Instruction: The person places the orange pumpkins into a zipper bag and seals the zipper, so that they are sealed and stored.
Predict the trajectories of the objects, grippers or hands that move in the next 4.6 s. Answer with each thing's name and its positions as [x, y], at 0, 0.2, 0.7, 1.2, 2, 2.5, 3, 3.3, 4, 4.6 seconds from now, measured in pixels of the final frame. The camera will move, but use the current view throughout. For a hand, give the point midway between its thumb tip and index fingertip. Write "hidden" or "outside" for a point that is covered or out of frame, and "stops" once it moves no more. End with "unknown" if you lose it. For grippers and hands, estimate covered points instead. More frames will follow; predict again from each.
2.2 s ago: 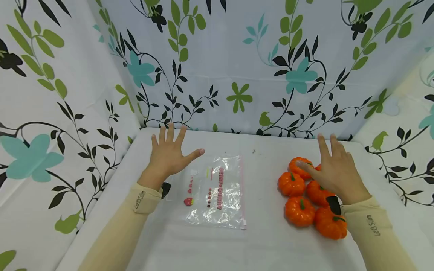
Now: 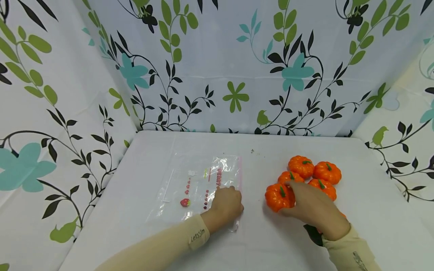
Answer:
clear zipper bag with strawberry print: [198, 191] [198, 191] [194, 186] [192, 183] [200, 174] [202, 177] [198, 179] stops
small orange pumpkin: [279, 197] [277, 194] [263, 183] [243, 177] [234, 185] [229, 184] [223, 181] [219, 180] [196, 180] [196, 180]
left hand: [232, 203] [232, 204] [226, 195] [220, 190] [221, 183] [225, 187] [226, 187] stops
right hand: [278, 198] [274, 195] [261, 183] [242, 177] [228, 188] [227, 188] [236, 184] [230, 186] [249, 178] [285, 160]

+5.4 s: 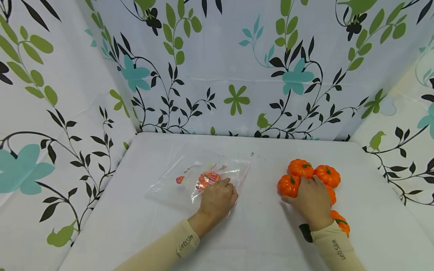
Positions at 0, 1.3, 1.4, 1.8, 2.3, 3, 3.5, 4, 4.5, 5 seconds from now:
small orange pumpkin: [290, 186] [244, 188] [242, 188] [235, 188] [225, 186] [223, 182] [207, 180] stops
right hand: [288, 190] [241, 190] [238, 190] [229, 190] [227, 191] [232, 192] [227, 191] [229, 188] [267, 184] [327, 181]

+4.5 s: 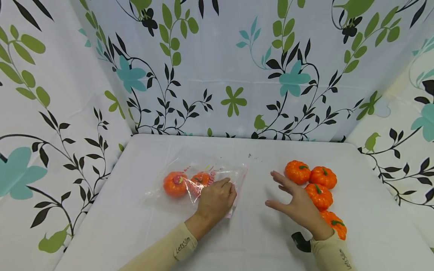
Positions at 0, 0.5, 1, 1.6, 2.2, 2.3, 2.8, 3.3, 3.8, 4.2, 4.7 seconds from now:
small orange pumpkin: [332, 226] [332, 226] [332, 226] [325, 227] [283, 202] [271, 199] [246, 188] [238, 183] [232, 181] [229, 181] [228, 179]
right hand: [264, 186] [324, 182] [331, 212] [319, 224] [279, 201] [267, 196] [242, 187] [235, 183] [231, 182] [232, 183] [232, 190]

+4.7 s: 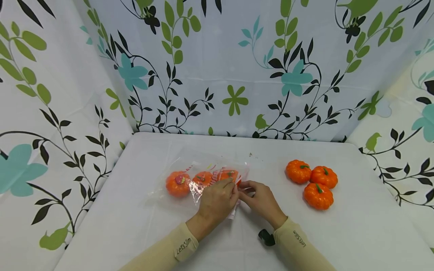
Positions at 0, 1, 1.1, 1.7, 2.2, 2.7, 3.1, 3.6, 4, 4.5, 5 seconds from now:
small orange pumpkin: [229, 178] [219, 168] [217, 167] [212, 165] stops
small orange pumpkin: [318, 196] [318, 196] [318, 196] [318, 196] [318, 196] [318, 196] [318, 195] [316, 196] [292, 189] [257, 186] [239, 183]
right hand: [233, 189] [226, 176] [223, 174] [228, 176] [274, 168] [320, 173] [320, 189] [315, 196] [291, 189] [257, 187] [238, 184]

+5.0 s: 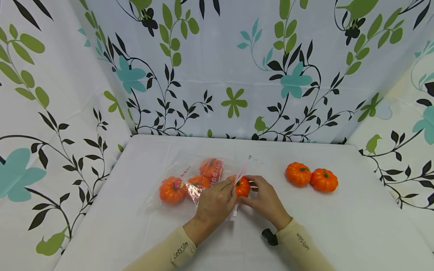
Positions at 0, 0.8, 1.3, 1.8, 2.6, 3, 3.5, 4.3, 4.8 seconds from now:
small orange pumpkin: [238, 186] [232, 176] [227, 177] [226, 177] [216, 171] [212, 169] stops
right hand: [237, 187] [234, 177] [235, 177] [232, 188] [226, 177] [222, 170] [226, 179] [285, 161] [294, 169]

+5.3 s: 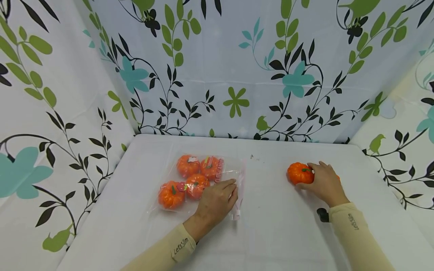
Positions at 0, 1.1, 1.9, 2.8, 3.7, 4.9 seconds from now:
small orange pumpkin: [300, 174] [249, 183] [234, 180] [232, 178] [224, 173] [226, 174]
right hand: [298, 175] [246, 183] [234, 181] [238, 186] [232, 184] [307, 159]

